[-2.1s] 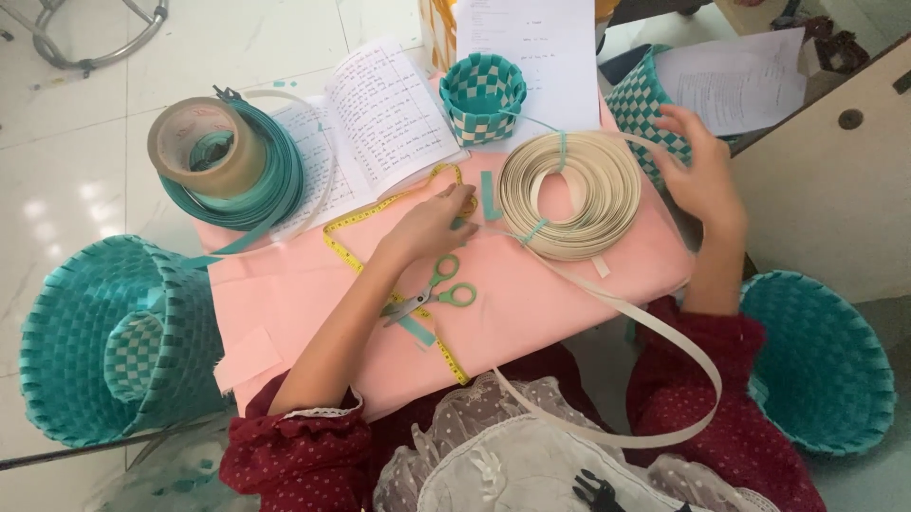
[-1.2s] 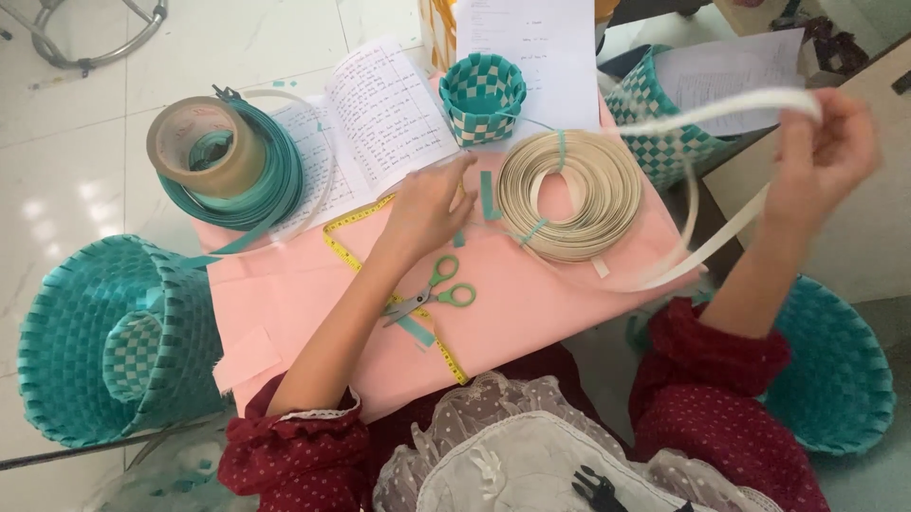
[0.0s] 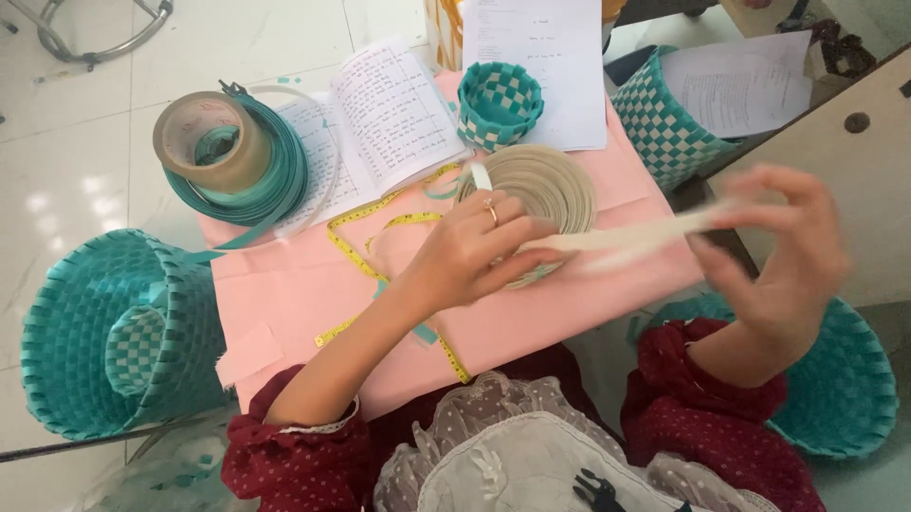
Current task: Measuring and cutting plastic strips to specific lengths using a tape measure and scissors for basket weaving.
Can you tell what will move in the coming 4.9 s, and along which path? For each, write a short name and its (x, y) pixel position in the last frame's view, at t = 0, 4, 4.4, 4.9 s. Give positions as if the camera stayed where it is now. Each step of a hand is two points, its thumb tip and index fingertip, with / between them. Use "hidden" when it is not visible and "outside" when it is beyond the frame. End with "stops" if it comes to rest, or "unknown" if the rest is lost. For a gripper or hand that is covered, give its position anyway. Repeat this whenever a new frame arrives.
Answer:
coil of cream plastic strip: (530, 206) (610, 184) (602, 186) (602, 186)
long cream plastic strip: (641, 235) hidden (272, 315) (526, 86)
right hand: (694, 245)/(717, 222) (576, 265)/(563, 190) (540, 306)/(525, 270) (328, 235)/(338, 150)

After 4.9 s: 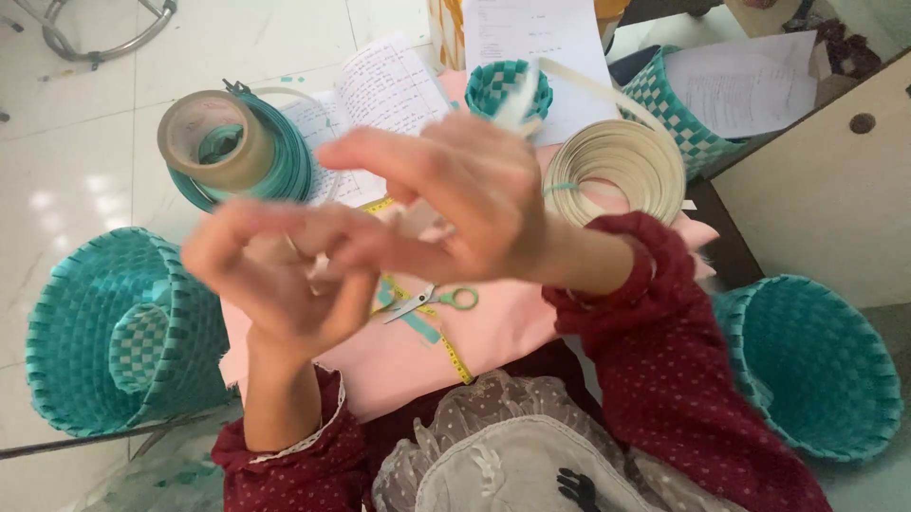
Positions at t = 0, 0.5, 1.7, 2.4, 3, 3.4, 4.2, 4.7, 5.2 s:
long cream plastic strip: (530, 88) (185, 106) (412, 171) (446, 164) (503, 152) (507, 157) (312, 227) (303, 198) (294, 197)
yellow tape measure: (384, 284) (384, 284) (362, 234) (387, 249) (333, 231) (363, 217) (347, 206) (357, 200) (360, 204)
left hand: (371, 233)/(314, 230) (168, 244)/(149, 232) (302, 229)/(301, 221) (331, 219)/(335, 206) (345, 240)/(338, 166) (319, 214)/(285, 143) (299, 224)/(268, 189) (202, 214)/(167, 197) (259, 190)/(222, 168)
right hand: (330, 239)/(340, 154) (561, 56)/(552, 51) (333, 311)/(325, 305) (317, 352)/(311, 346) (360, 212)/(360, 206) (360, 225)/(362, 216) (360, 230)/(376, 218) (374, 224)/(389, 206) (367, 229)/(374, 213)

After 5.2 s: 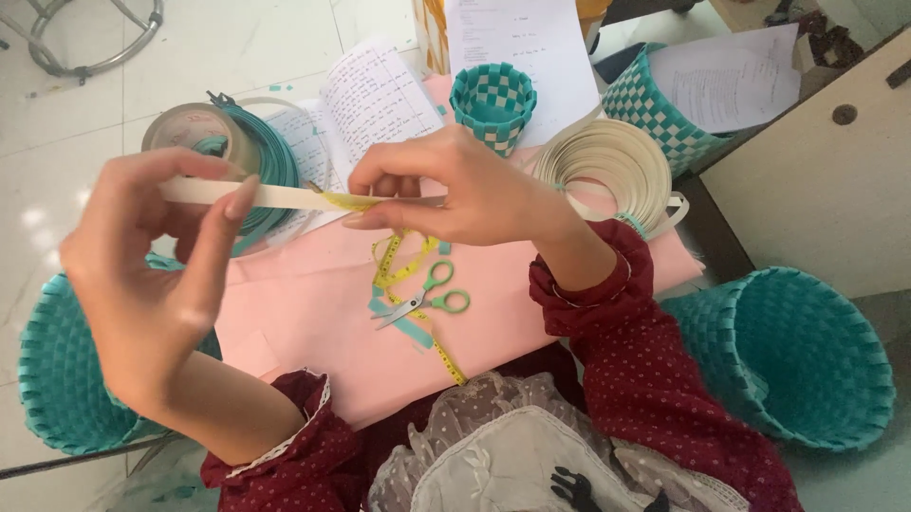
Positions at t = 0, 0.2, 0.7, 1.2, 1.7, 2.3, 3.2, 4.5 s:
long cream plastic strip: (285, 198) (305, 205) (320, 206) (313, 195) (312, 186) (282, 181) (240, 163) (229, 178)
yellow tape measure: (349, 202) (372, 235) (320, 206) (313, 204) (301, 193) (275, 196) (226, 175) (229, 188)
left hand: (250, 192)/(211, 170) (274, 188)/(257, 154) (301, 216)/(276, 183) (271, 201)/(247, 173) (235, 171)/(191, 175) (94, 171)/(74, 161) (14, 173)/(24, 146) outside/(32, 175)
right hand: (359, 229)/(366, 212) (349, 244)/(341, 223) (350, 221)/(360, 226) (341, 217)/(345, 217) (344, 217)/(339, 207) (361, 229)/(346, 182) (367, 173)/(358, 159) (376, 191)/(369, 181)

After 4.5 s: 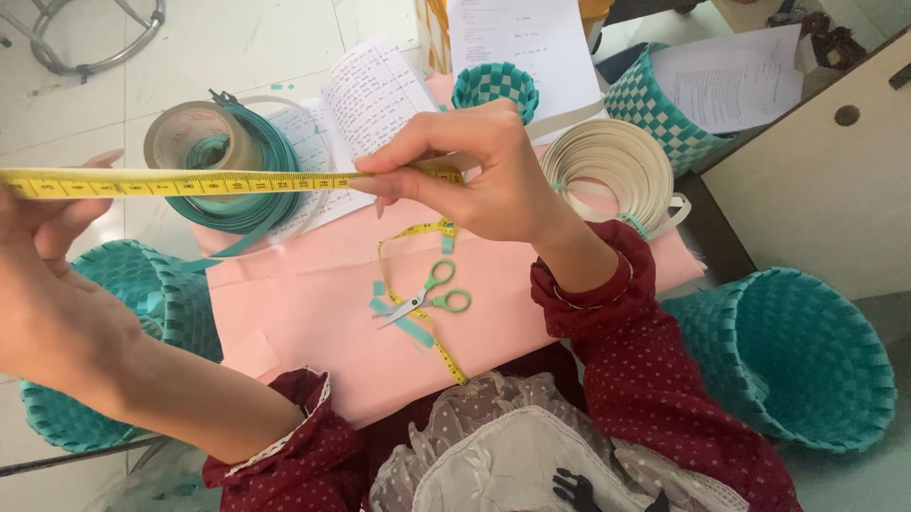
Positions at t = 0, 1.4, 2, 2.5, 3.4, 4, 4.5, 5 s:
long cream plastic strip: (228, 174) (240, 188) (342, 190) (331, 214) (289, 212) stops
yellow tape measure: (228, 183) (268, 208) (402, 187) (388, 205) (289, 225) (283, 226) (284, 221) (286, 218)
left hand: outside/(29, 170) (33, 141)/(17, 101) (336, 185)/(327, 193) (319, 200)/(321, 207) (156, 232)/(151, 240) stops
right hand: (376, 187)/(369, 177) (366, 198)/(361, 192) (359, 203)/(354, 199) (356, 229)/(346, 213) (387, 227)/(375, 195) (393, 216)/(381, 189) (394, 198)/(381, 186) (392, 198)/(383, 184)

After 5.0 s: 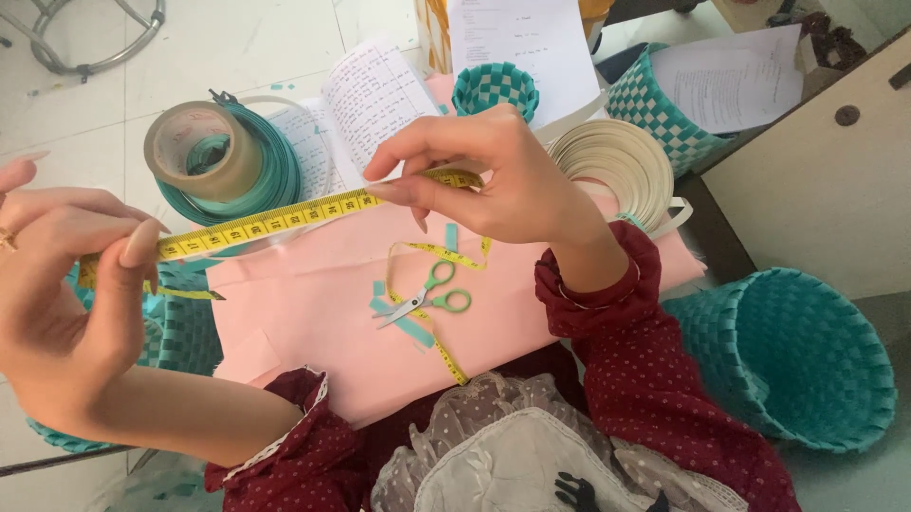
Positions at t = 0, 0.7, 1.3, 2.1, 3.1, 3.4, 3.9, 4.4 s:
long cream plastic strip: (285, 210) (276, 197) (348, 195) (323, 205) (295, 209) (296, 204) (356, 196) (350, 208)
yellow tape measure: (285, 219) (283, 205) (376, 188) (316, 219) (295, 218) (296, 211) (363, 193) (350, 215)
left hand: (156, 228)/(146, 237) (166, 197)/(169, 211) (328, 197)/(332, 204) (222, 237)/(218, 236) (201, 234)/(193, 245) (201, 219)/(210, 232) (335, 201)/(337, 205) (307, 223)/(308, 232)
right hand: (392, 199)/(382, 185) (384, 193)/(384, 187) (360, 195)/(358, 193) (386, 226)/(382, 198) (389, 201)/(392, 195) (388, 195)/(391, 189) (369, 198)/(372, 199) (365, 231)/(370, 223)

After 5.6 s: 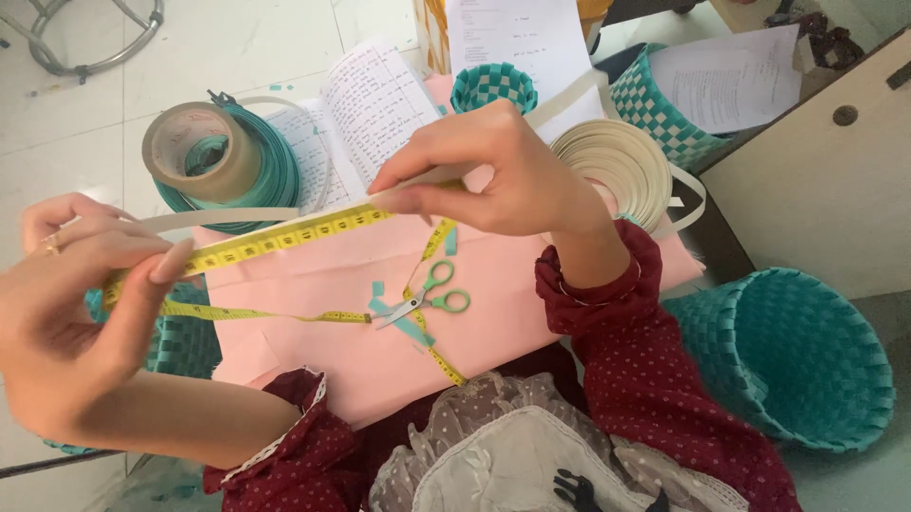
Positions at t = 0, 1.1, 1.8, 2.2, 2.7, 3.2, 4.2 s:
long cream plastic strip: (292, 225) (290, 209) (323, 210) (340, 211) (345, 238) (327, 263) (332, 194)
yellow tape measure: (292, 236) (290, 219) (315, 223) (386, 204) (335, 252) (316, 284) (318, 219)
left hand: (184, 265)/(181, 269) (172, 250)/(169, 252) (268, 224)/(274, 176) (320, 223)/(329, 226) (285, 265)/(288, 260) (203, 319)/(205, 313) (183, 230)/(182, 241)
right hand: (397, 208)/(388, 191) (402, 191)/(403, 176) (359, 211)/(359, 206) (358, 219)/(354, 212) (377, 259)/(353, 242) (414, 266)/(389, 245) (451, 218)/(417, 166)

